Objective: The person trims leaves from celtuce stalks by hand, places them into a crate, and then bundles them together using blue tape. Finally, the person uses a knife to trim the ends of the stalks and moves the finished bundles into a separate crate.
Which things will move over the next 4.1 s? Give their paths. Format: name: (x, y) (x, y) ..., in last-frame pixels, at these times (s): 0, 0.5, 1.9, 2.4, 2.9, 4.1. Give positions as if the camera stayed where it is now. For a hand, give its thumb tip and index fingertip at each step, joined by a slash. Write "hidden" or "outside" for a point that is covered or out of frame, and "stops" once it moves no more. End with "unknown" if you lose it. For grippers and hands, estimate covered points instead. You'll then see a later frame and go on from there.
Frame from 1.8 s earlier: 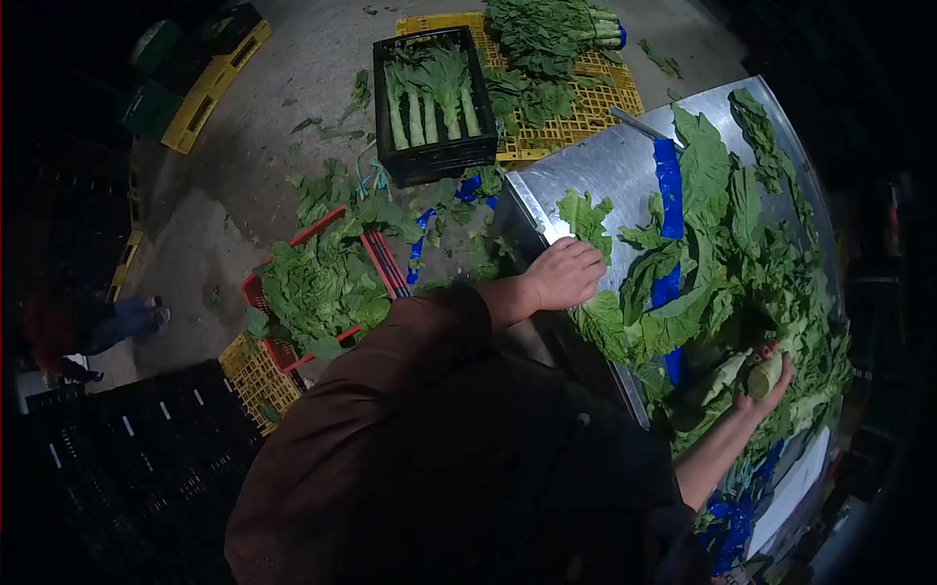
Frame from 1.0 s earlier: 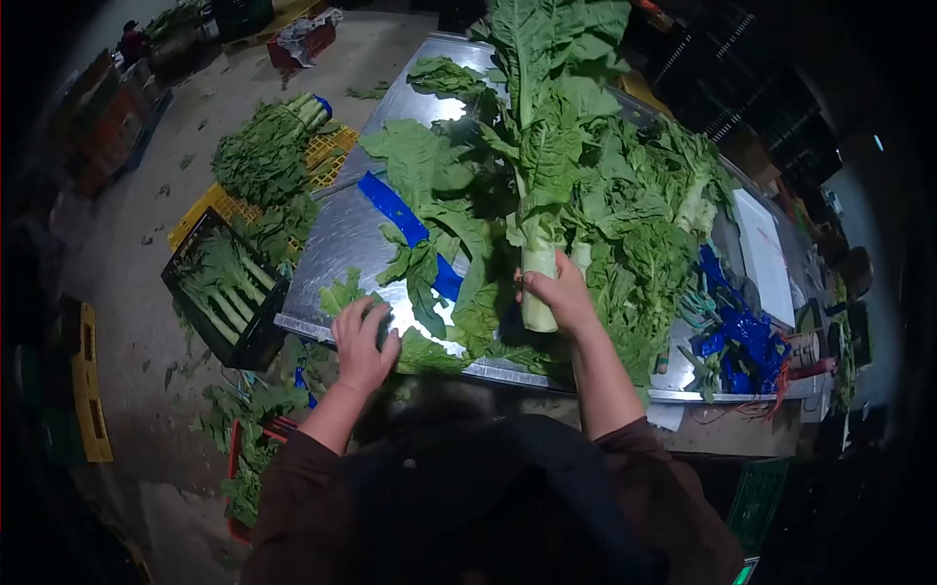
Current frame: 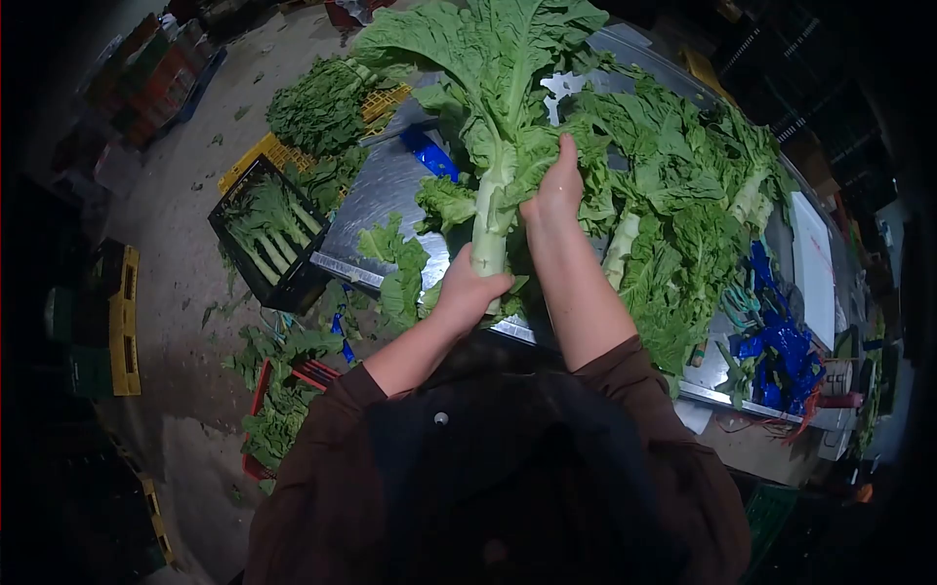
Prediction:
slender leafy celtuce stalk: (495, 197) (457, 192) (497, 220) (493, 218) (469, 167) (483, 179)
left hand: (510, 278)/(493, 255) (482, 259)/(478, 248) (492, 288)/(472, 256) (494, 278)/(481, 253) (460, 259)/(435, 220) (449, 286)/(431, 243)
right hand: (567, 131)/(535, 134) (610, 139)/(582, 159) (485, 178)/(505, 176) (510, 193)/(518, 187) (567, 161)/(575, 162) (544, 108)/(553, 106)

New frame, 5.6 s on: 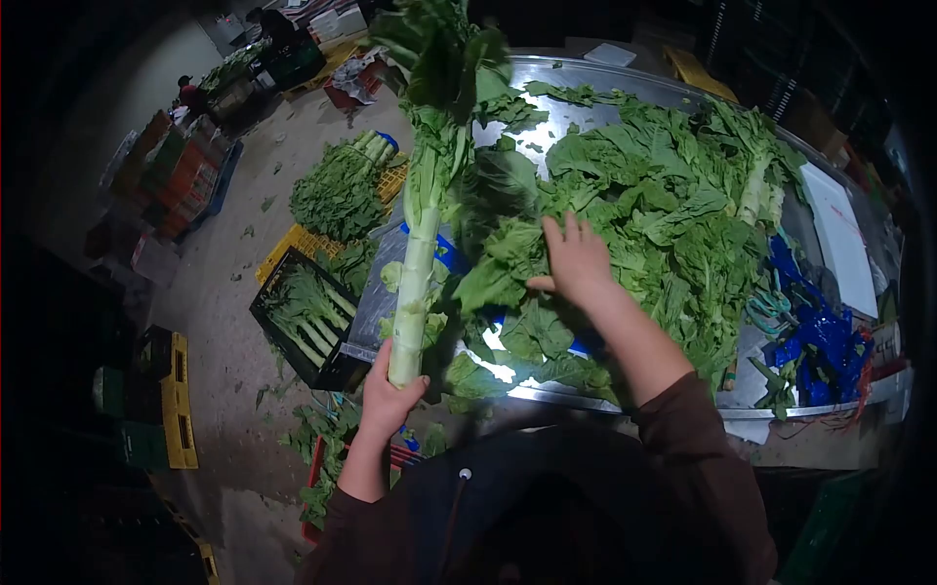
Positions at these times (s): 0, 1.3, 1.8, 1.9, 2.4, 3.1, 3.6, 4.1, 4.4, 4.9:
slender leafy celtuce stalk: (422, 241) (669, 566) (654, 579) (654, 572) (664, 571) (654, 573) outside outside outside outside
bunch of loose celtuce leaves: (520, 256) (599, 285) stops
left hand: (427, 383)/(397, 339) (594, 459)/(639, 447) (649, 525)/(670, 512) (645, 530)/(665, 517) (641, 563)/(659, 554) outside (642, 582)/(659, 584) (644, 563)/(655, 572) stops
right hand: (534, 263)/(551, 219) (665, 567)/(679, 560) outside/(660, 578) (668, 579)/(660, 572) (677, 573)/(668, 565) (663, 571)/(643, 573) outside outside outside outside

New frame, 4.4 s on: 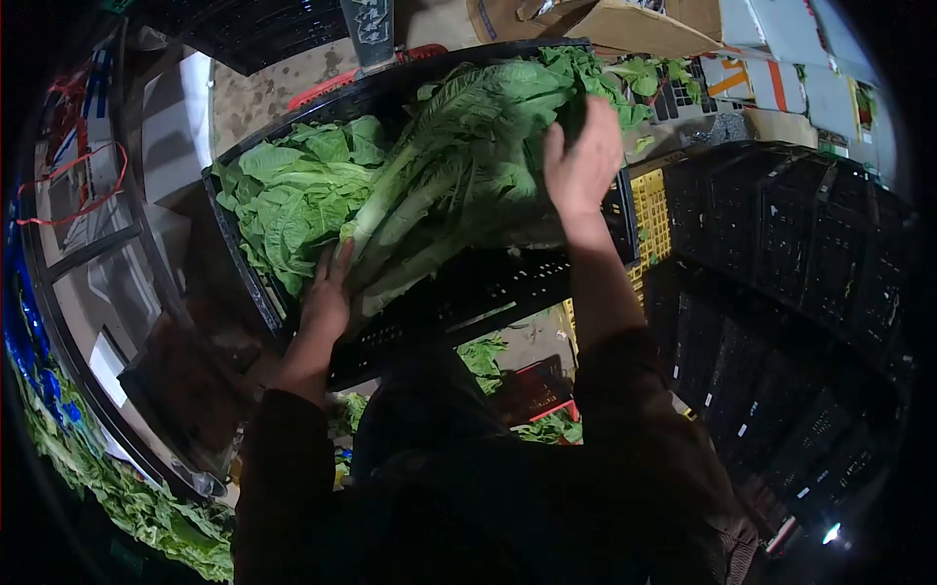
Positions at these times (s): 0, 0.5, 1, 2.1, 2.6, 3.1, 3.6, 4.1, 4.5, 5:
slender leafy celtuce stalk: (392, 178) (394, 180) (386, 189) (325, 298) hidden hidden hidden hidden hidden hidden
thick leafy celtuce stalk: hidden hidden hidden hidden (193, 510) (193, 510) (193, 510) (193, 510) (187, 529) (207, 563)
bunch of loose celtuce leaves: (213, 547) (213, 547) (213, 547) (213, 547) (213, 547) outside outside outside stops
left hand: (339, 284)/(347, 241) (340, 284)/(347, 242) (341, 279)/(345, 239) (306, 508)/(291, 491) outside outside outside (236, 577)/(229, 567) (214, 584)/(211, 572) outside
right hand: (551, 127)/(594, 96) (533, 113)/(565, 87) (523, 117)/(548, 99) (300, 280)/(284, 244) (221, 562)/(199, 554) (230, 571)/(205, 578) outside (205, 561)/(189, 550) (208, 583)/(201, 568) outside

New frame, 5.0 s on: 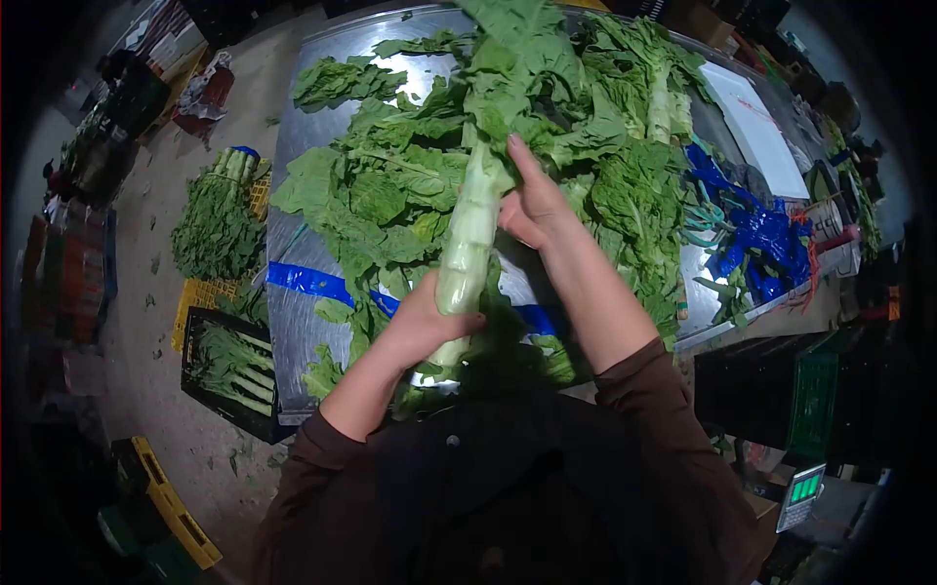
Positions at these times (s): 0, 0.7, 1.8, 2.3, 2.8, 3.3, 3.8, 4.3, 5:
thick leafy celtuce stalk: (480, 197) (407, 184) (452, 191) (443, 180) (449, 206) (426, 168) (430, 181) (426, 189) (410, 173)
left hand: (482, 319)/(479, 284) (429, 325)/(390, 284) (428, 314)/(393, 275) (424, 317)/(400, 286) (419, 316)/(390, 284) (413, 331)/(391, 302) (428, 338)/(401, 298) (402, 369)/(420, 318) (330, 373)/(419, 338)
right hand: (510, 139)/(477, 153) (438, 128)/(405, 127) (465, 103)/(523, 94) (393, 246)/(403, 213) (449, 153)/(467, 123) (509, 188)/(530, 138) (461, 226)/(464, 201) (470, 168)/(471, 146) (463, 117)/(478, 98)

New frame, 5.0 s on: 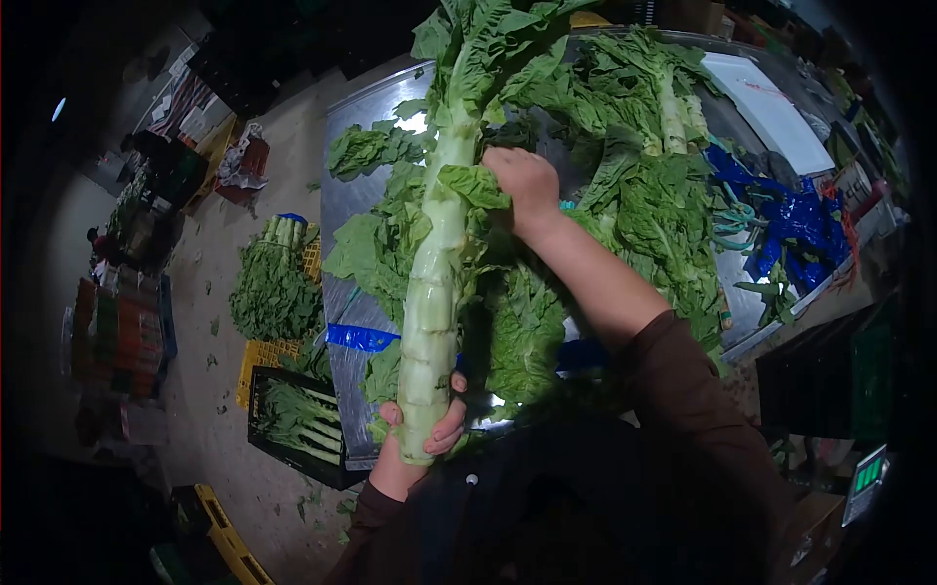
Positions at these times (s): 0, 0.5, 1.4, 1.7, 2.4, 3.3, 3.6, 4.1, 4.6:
thick leafy celtuce stalk: (444, 234) (452, 255) (481, 236) (512, 265) (479, 260) (490, 235) (491, 256) (492, 296) (468, 289)
left hand: (386, 420)/(462, 384) (416, 414)/(469, 371) (450, 377)/(416, 339) (476, 399)/(444, 341) (472, 386)/(442, 344) (428, 390)/(409, 352) (396, 401)/(384, 369) (372, 408)/(364, 384) (362, 403)/(350, 380)
right hand: (477, 180)/(487, 160) (480, 177)/(491, 162) (513, 254)/(513, 232) (529, 208)/(506, 210) (461, 317)/(474, 308) (553, 240)/(546, 214) (567, 210)/(604, 154) (551, 234)/(584, 200) (526, 195)/(559, 162)

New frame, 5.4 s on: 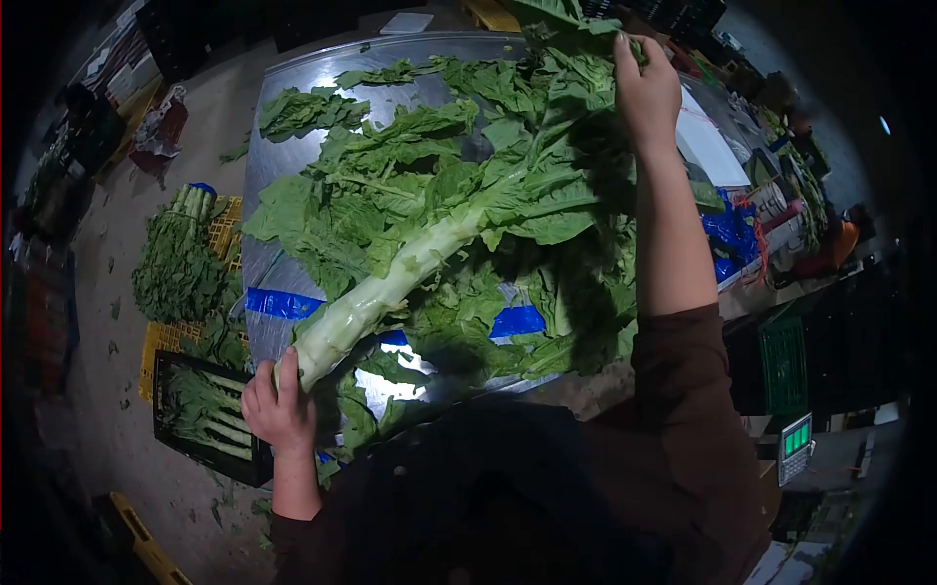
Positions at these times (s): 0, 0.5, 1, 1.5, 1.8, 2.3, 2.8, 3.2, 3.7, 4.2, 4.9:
thick leafy celtuce stalk: (417, 256) (417, 280) (399, 264) (562, 283) (653, 425) (670, 509) (658, 501) (658, 500) (648, 500) (649, 503) (666, 500)
left hand: (288, 382)/(289, 352) (278, 394)/(279, 365) (271, 378)/(266, 344) (430, 379)/(448, 320) (577, 455)/(603, 416) (653, 505)/(654, 487) (644, 489)/(654, 475) (642, 486)/(655, 476) (630, 478)/(643, 472) (631, 478)/(645, 474) (643, 483)/(660, 474)
right hand: (611, 37)/(623, 41) (558, 92)/(579, 104) (712, 223)/(729, 199) (598, 455)/(613, 428) (659, 482)/(663, 454) (687, 513)/(676, 509) (671, 507)/(661, 507) (673, 509)/(663, 507) (664, 511)/(654, 510) (665, 524)/(648, 530) (683, 513)/(681, 507)

